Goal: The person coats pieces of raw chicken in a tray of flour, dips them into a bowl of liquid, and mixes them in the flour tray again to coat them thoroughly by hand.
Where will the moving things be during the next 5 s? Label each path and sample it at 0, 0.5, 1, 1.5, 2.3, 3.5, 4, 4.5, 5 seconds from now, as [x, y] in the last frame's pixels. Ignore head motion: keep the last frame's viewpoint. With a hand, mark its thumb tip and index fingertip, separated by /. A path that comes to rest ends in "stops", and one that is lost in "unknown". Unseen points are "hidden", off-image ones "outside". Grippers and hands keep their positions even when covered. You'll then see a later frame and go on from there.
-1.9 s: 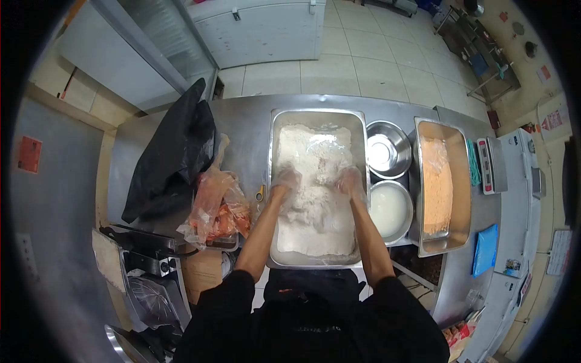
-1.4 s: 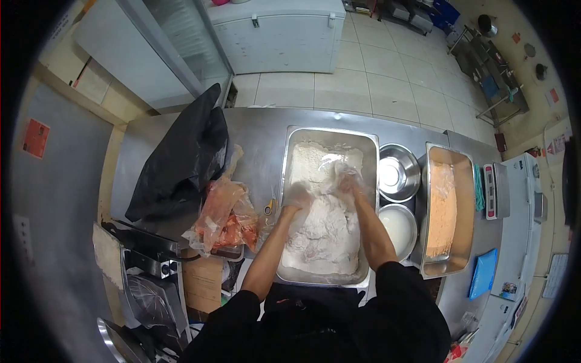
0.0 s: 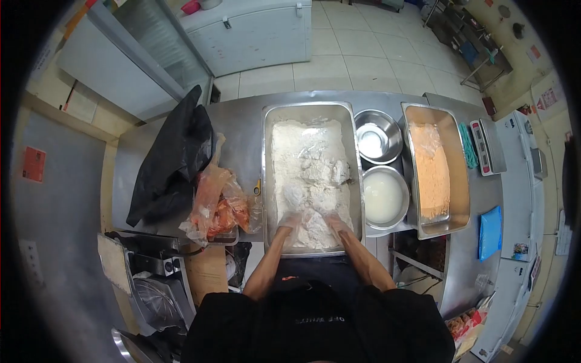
flour-coated chicken pieces: [315, 195] [312, 185] [310, 180] [310, 177] [314, 198] [309, 175] [306, 167] [307, 169] [306, 163]
left hand: [305, 214]/[306, 218] [302, 233]/[300, 232] [302, 231]/[298, 231] [294, 162]/[288, 162] [295, 187]/[290, 187] [292, 209]/[304, 216] [305, 229]/[301, 227] [305, 229]/[303, 230] [291, 141]/[289, 142]
right hand: [320, 214]/[323, 217] [332, 226]/[334, 226] [328, 234]/[327, 233] [328, 166]/[330, 164] [318, 172]/[317, 174] [326, 213]/[325, 215] [325, 225]/[327, 227] [326, 233]/[328, 233] [321, 148]/[319, 144]

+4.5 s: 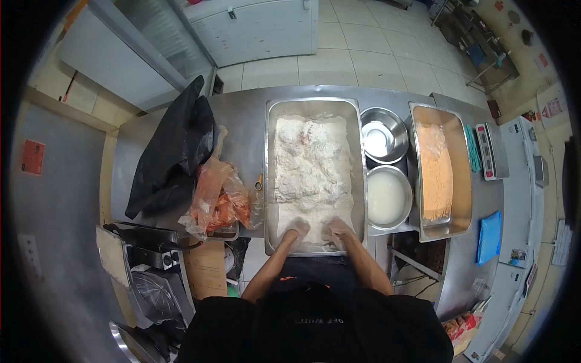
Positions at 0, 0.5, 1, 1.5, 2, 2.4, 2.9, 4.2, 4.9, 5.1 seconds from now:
flour-coated chicken pieces: [310, 165] [309, 160] [311, 187] [315, 193] [317, 188] [313, 173] [314, 168] [314, 157] [311, 185] [308, 184]
left hand: [306, 226]/[304, 227] [295, 137]/[293, 137] [292, 154]/[288, 155] [301, 204]/[297, 202] [298, 193]/[298, 198] [300, 204]/[306, 210] [304, 229]/[302, 229] [289, 175]/[288, 173] [306, 187]/[303, 185] [298, 167]/[295, 168]
right hand: [327, 230]/[328, 230] [326, 145]/[324, 140] [320, 141]/[314, 136] [328, 188]/[330, 182] [332, 191]/[336, 186] [319, 204]/[322, 199] [320, 233]/[321, 224] [324, 194]/[327, 194] [322, 149]/[326, 148] [309, 136]/[310, 128]

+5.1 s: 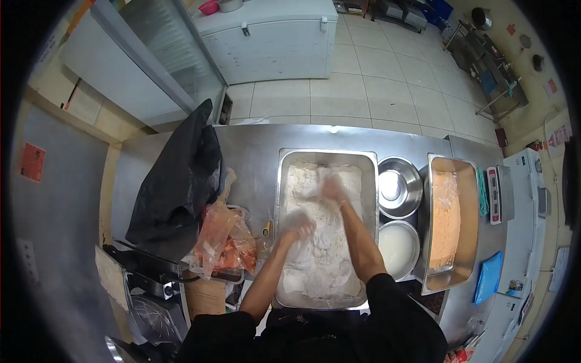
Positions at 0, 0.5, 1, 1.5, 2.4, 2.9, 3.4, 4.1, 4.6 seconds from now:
flour-coated chicken pieces: [318, 238] [323, 246] [324, 243] [322, 243] [324, 225] [322, 222] [323, 219] [326, 249] [323, 255]
left hand: [310, 223]/[306, 221] [308, 246]/[305, 244] [307, 250]/[308, 248] [304, 256]/[311, 255] [303, 273]/[300, 271] [306, 270]/[304, 270] [298, 219]/[295, 218] [301, 231]/[296, 229] [304, 252]/[302, 251]
right hand: [323, 185]/[324, 176] [339, 232]/[341, 232] [344, 241]/[347, 241] [331, 254]/[330, 252] [344, 262]/[348, 251] [338, 267]/[342, 259] [343, 228]/[349, 222] [336, 197]/[334, 193] [340, 249]/[341, 244]

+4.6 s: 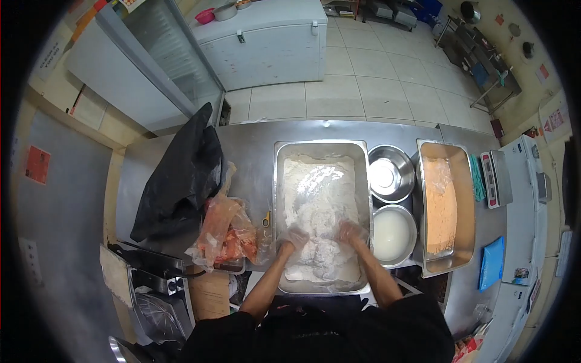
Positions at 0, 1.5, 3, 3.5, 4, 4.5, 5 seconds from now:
flour-coated chicken pieces: [321, 241] [323, 211] [323, 226] [312, 226] [324, 231] [321, 231] [321, 219]
left hand: [303, 238]/[301, 238] [314, 266]/[312, 264] [301, 231]/[299, 227] [299, 170]/[295, 169] [304, 224]/[300, 223] [299, 220]/[307, 220] [308, 247]/[308, 246]
right hand: [337, 235]/[339, 229] [337, 264]/[340, 262] [328, 204]/[326, 201] [299, 183]/[297, 181] [339, 218]/[341, 220] [341, 211]/[338, 212] [330, 244]/[328, 242]

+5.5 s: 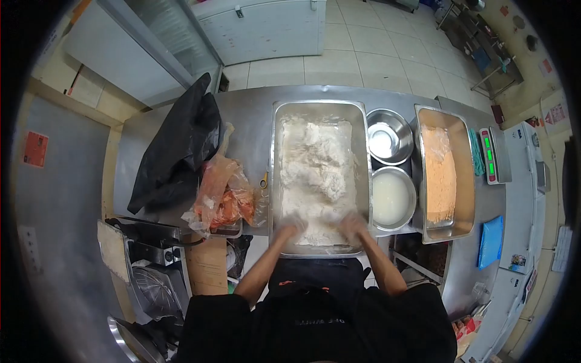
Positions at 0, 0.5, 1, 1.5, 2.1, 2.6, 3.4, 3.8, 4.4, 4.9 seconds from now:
flour-coated chicken pieces: [317, 172] [315, 177] [322, 158] [315, 163] [310, 199] [318, 200] [316, 178] [317, 176] [319, 175] [318, 160]
left hand: [304, 220]/[298, 220] [298, 204]/[305, 203] [299, 168]/[297, 165] [306, 146]/[301, 144] [298, 135]/[294, 135] [306, 199]/[301, 198] [305, 212]/[304, 212] [302, 195]/[301, 195] [307, 221]/[304, 211] [302, 182]/[299, 177]
right hand: [339, 220]/[346, 219] [344, 202]/[338, 200] [342, 170]/[341, 170] [324, 148]/[325, 146] [301, 156]/[298, 145] [332, 193]/[338, 189] [326, 209]/[325, 208] [338, 195]/[336, 189] [337, 196]/[333, 187] [342, 180]/[344, 179]

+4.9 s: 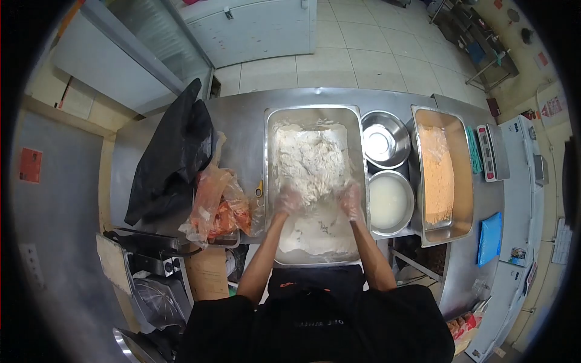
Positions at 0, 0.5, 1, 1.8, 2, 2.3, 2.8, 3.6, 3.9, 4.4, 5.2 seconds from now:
flour-coated chicken pieces: [313, 168] [313, 182] [309, 200] [296, 204] [306, 211] [305, 208] [316, 207] [316, 184] [316, 184] [314, 172] [313, 199]
left hand: [298, 190]/[294, 185] [301, 168]/[297, 164] [291, 145]/[287, 143] [312, 195]/[309, 188] [306, 199]/[303, 193] [300, 204]/[295, 199] [302, 232]/[300, 231] [306, 239]/[307, 243] [297, 235]/[300, 237] [300, 191]/[297, 191] [293, 175]/[288, 177]
right hand: [338, 188]/[340, 187] [325, 168]/[326, 165] [298, 161]/[294, 154] [319, 180]/[325, 174] [323, 186]/[327, 181] [316, 177]/[318, 175] [329, 222]/[329, 224] [317, 225]/[320, 220] [342, 222]/[339, 213] [340, 192]/[342, 189] [296, 154]/[296, 143]

